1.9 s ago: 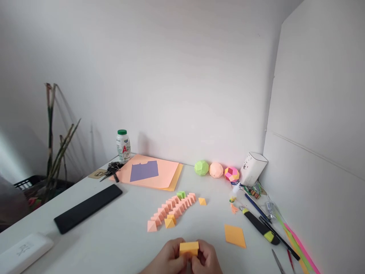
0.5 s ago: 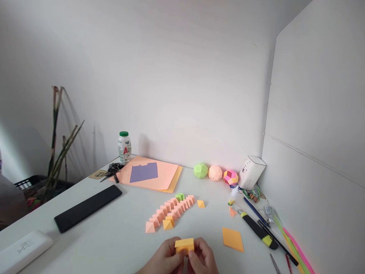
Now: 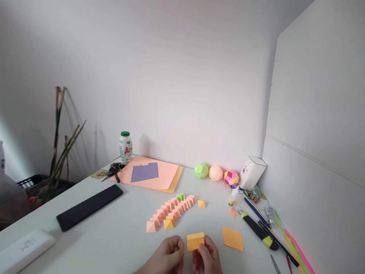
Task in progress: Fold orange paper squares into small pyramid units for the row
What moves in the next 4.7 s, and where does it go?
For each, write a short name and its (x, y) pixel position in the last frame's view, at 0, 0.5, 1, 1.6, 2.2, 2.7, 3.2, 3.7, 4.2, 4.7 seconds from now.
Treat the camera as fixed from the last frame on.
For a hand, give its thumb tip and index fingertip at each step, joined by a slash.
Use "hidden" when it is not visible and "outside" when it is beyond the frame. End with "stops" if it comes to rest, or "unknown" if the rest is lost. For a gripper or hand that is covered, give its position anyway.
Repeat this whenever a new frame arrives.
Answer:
creased orange paper square: (196, 241) (189, 245) (191, 244) (190, 245) (191, 248) (187, 258) (188, 250) (185, 251) (184, 252) (185, 254)
left hand: (189, 249)/(181, 253) (189, 245)/(177, 244) (186, 250)/(182, 244) (184, 253)/(192, 246) (188, 246)/(183, 254) (188, 254)/(185, 247) (186, 254)/(192, 238) (185, 253)/(190, 237) (187, 252)/(194, 246) (189, 252)/(198, 249)
right hand: (197, 240)/(197, 252) (189, 250)/(191, 257) (191, 250)/(192, 258) (192, 256)/(192, 243) (192, 246)/(193, 257) (187, 255)/(193, 261) (191, 247)/(194, 257) (190, 247)/(192, 262) (190, 247)/(191, 256) (191, 248)/(194, 251)

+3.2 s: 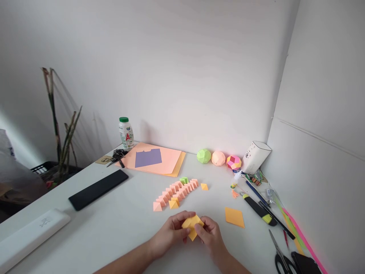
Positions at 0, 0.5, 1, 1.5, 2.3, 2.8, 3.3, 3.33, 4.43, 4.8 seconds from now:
left hand: (192, 229)/(196, 216) (190, 228)/(195, 215) (192, 228)/(199, 223) (195, 228)/(202, 225) (194, 231)/(198, 237) (194, 229)/(197, 237) (194, 230)/(194, 239) (194, 229)/(194, 239) (193, 226)/(195, 236) (194, 232)/(196, 234)
right hand: (196, 223)/(199, 232) (195, 224)/(197, 235) (195, 224)/(196, 231) (196, 224)/(198, 226) (195, 224)/(196, 224) (195, 225)/(195, 226) stops

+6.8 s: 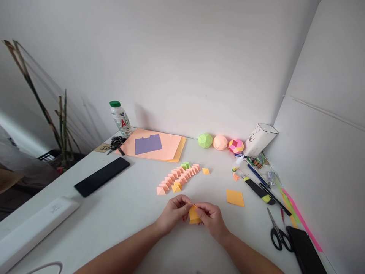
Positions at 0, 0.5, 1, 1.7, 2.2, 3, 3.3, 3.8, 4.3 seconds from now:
creased orange paper square: (194, 215) (194, 214) (193, 217) (194, 216) (195, 218) (196, 209) (195, 208) (194, 207) (193, 204)
left hand: (193, 202)/(189, 207) (190, 198)/(188, 201) (196, 208)/(191, 211) (193, 203)/(188, 208) (197, 210)/(190, 213) (191, 198)/(192, 196) (191, 201)/(191, 195) (191, 204)/(191, 203) (192, 208)/(195, 195)
right hand: (197, 209)/(192, 209) (197, 208)/(192, 209) (195, 210)/(195, 213) (197, 209)/(198, 213) (198, 212)/(199, 216) (201, 203)/(201, 205) (201, 203)/(198, 203) (196, 208)/(197, 195) (198, 207)/(201, 212)

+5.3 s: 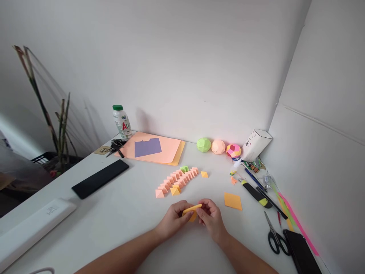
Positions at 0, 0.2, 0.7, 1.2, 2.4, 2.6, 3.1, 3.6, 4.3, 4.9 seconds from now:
left hand: (194, 211)/(197, 214) (194, 210)/(197, 214) (193, 211)/(195, 216) (194, 211)/(195, 216) (194, 207)/(196, 213) (193, 206)/(194, 215) (193, 206)/(193, 216) (191, 205)/(191, 218) (193, 209)/(189, 213) (193, 208)/(189, 213)
right hand: (198, 207)/(199, 206) (198, 208)/(197, 208) (198, 208)/(199, 211) (199, 207)/(200, 210) (196, 210)/(194, 210) (197, 210)/(194, 209) (196, 209)/(193, 211) (196, 209)/(194, 211) (195, 211)/(193, 215) (197, 210)/(196, 215)

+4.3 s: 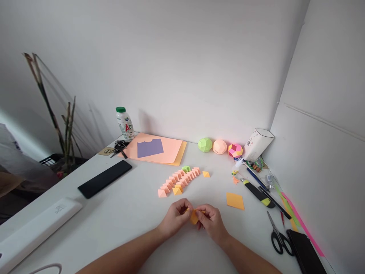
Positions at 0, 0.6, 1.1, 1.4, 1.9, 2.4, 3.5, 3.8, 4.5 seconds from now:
creased orange paper square: (194, 217) (194, 215) (196, 216) (196, 219) (194, 211) (196, 210) (195, 209) (195, 210) (192, 214)
left hand: (196, 208)/(191, 213) (195, 208)/(191, 213) (195, 208)/(191, 213) (197, 212)/(192, 216) (192, 201)/(189, 209) (193, 201)/(193, 208) (193, 204)/(194, 196) (194, 207)/(197, 200) (194, 207)/(197, 203)
right hand: (197, 211)/(195, 215) (199, 209)/(199, 214) (200, 209)/(201, 214) (198, 212)/(199, 216) (206, 203)/(208, 209) (201, 205)/(201, 202) (201, 206)/(199, 213) (200, 206)/(199, 211) (198, 210)/(198, 209)

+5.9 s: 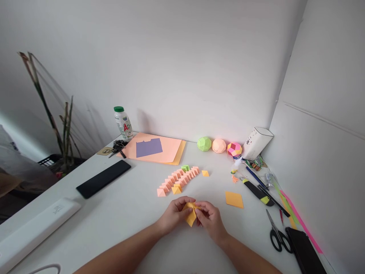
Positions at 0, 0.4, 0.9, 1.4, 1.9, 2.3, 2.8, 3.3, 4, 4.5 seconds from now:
left hand: (194, 208)/(197, 203) (194, 207)/(197, 203) (194, 207)/(195, 203) (193, 207)/(194, 209) (194, 207)/(194, 212) (193, 207)/(193, 212) (193, 207)/(194, 213) (194, 209)/(193, 215) (194, 208)/(188, 216) (194, 207)/(187, 214)
right hand: (196, 209)/(195, 207) (197, 209)/(195, 207) (195, 211)/(193, 208) (197, 210)/(196, 205) (198, 209)/(195, 209) (197, 209)/(194, 210) (197, 209)/(195, 212) (197, 210)/(196, 215) (197, 212)/(200, 218) (197, 210)/(201, 216)

